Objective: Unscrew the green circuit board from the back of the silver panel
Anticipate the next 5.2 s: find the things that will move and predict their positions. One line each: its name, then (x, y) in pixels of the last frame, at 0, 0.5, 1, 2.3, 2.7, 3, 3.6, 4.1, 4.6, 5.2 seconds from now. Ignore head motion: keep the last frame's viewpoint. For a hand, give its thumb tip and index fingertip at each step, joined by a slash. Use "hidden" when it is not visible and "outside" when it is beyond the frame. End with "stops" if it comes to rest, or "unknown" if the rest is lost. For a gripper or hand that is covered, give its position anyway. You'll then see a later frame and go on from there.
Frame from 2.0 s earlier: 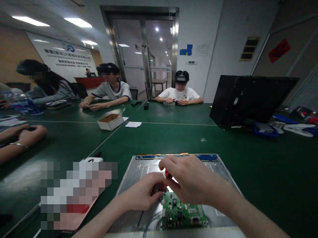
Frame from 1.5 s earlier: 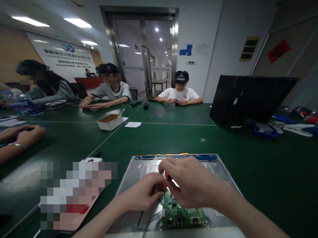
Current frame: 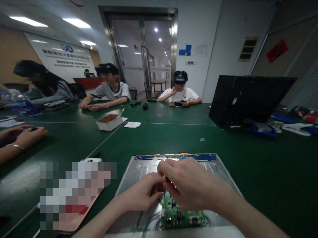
red and black screwdriver: (165, 180) (165, 181) (167, 182) (165, 184) (165, 181) (164, 186) (165, 183) (163, 186) (164, 187) (166, 183)
right hand: (169, 186)/(164, 181) (169, 190)/(163, 184) (166, 188)/(165, 182) (168, 191)/(163, 185) (162, 185)/(164, 181) (167, 193)/(162, 187) (167, 187)/(163, 183) (168, 188)/(162, 185) (168, 191)/(162, 187) (169, 185)/(163, 180)

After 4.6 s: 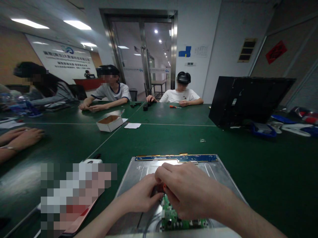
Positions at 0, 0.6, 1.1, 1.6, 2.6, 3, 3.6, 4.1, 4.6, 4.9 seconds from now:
red and black screwdriver: (164, 188) (166, 184) (166, 184) (166, 183) (166, 179) (167, 175) (168, 174) (167, 180) (168, 176) (167, 177)
right hand: (168, 192)/(162, 188) (169, 185)/(164, 181) (170, 188)/(165, 184) (166, 190)/(164, 183) (162, 180)/(165, 178) (160, 172)/(167, 173) (161, 177)/(167, 175) (169, 184)/(165, 180) (165, 176)/(166, 175) (167, 179)/(165, 176)

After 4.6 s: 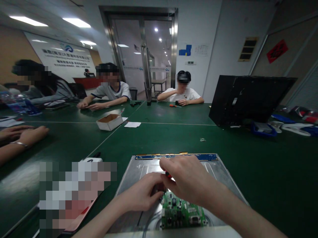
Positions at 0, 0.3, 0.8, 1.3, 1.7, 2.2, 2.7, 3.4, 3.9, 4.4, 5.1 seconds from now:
right hand: (166, 175)/(166, 174) (167, 178)/(165, 175) (167, 177)/(163, 173) (167, 178)/(163, 174) (166, 176)/(164, 174) (167, 176)/(164, 173) (165, 177)/(166, 174) (167, 181)/(164, 175) (165, 178)/(167, 174) (166, 174)/(168, 173) (164, 180)/(166, 176)

